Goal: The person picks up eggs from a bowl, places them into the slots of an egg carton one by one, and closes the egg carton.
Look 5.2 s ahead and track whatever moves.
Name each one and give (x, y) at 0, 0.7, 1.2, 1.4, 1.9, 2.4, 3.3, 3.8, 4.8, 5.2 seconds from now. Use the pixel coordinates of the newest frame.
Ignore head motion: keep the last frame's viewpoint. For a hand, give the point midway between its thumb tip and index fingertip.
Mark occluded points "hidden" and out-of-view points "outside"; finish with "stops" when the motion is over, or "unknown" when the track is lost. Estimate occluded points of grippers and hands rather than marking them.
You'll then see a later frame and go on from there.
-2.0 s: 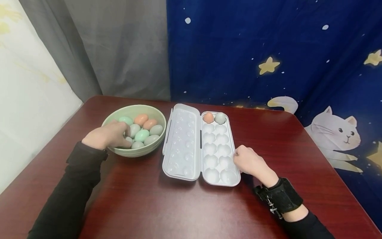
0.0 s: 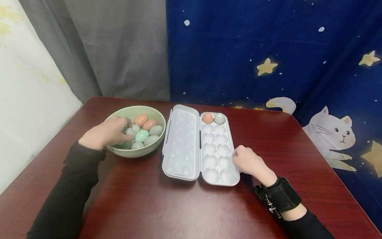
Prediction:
gray egg: (130, 133) (135, 122) (138, 118) (139, 115) (141, 115) (146, 113) (157, 116) (166, 119) (188, 118) (199, 120)
left hand: (132, 134) (139, 122) (142, 118) (143, 116) (145, 116) (149, 115) (160, 118) (170, 120) (192, 118) (201, 121)

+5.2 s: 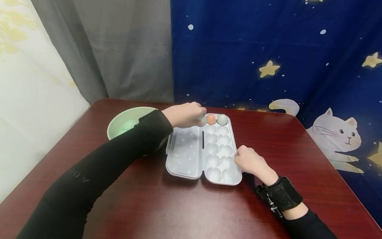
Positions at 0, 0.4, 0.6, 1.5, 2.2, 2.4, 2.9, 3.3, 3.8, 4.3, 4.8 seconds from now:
gray egg: (202, 120) (208, 122) (211, 123) (216, 126) (215, 129) stops
left hand: (204, 121) (212, 123) (215, 124) (220, 127) (217, 128) stops

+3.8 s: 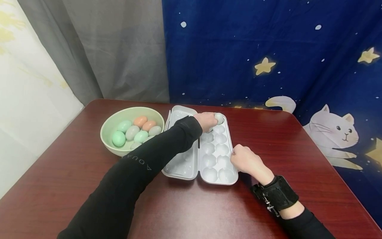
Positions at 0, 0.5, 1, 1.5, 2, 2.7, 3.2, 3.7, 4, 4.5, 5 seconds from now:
left hand: (213, 127) (212, 127) (212, 127) (212, 124) (184, 117) (149, 129) (141, 143) (138, 146) (137, 147) (137, 147) (133, 147)

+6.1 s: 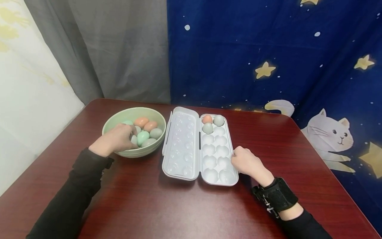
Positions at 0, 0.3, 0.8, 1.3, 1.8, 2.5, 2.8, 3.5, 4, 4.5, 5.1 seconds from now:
gray egg: (134, 140) (133, 140) (133, 136) (135, 131) (135, 129) (137, 128) (138, 126) (149, 122) (168, 116) (183, 114) (198, 121)
left hand: (135, 142) (136, 142) (137, 140) (140, 133) (140, 130) (142, 129) (144, 127) (157, 122) (175, 118) (189, 114) (202, 124)

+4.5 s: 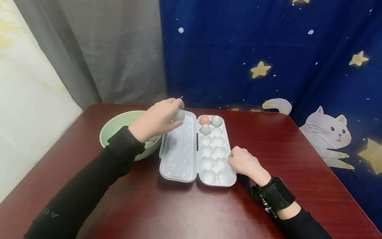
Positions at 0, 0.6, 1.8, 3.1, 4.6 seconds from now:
gray egg: (178, 116) (194, 122) (212, 127) (220, 131) (217, 129)
left hand: (184, 116) (199, 125) (216, 127) (224, 129) (167, 123)

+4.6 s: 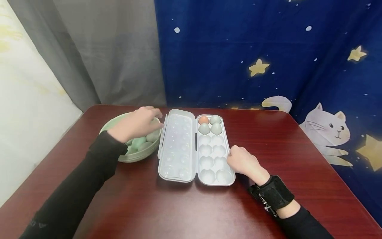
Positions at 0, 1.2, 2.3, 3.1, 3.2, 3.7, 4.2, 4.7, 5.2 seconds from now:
left hand: (164, 123) (120, 135) (122, 145) (126, 149) (125, 149) (126, 147) (124, 147) (123, 145) (122, 141)

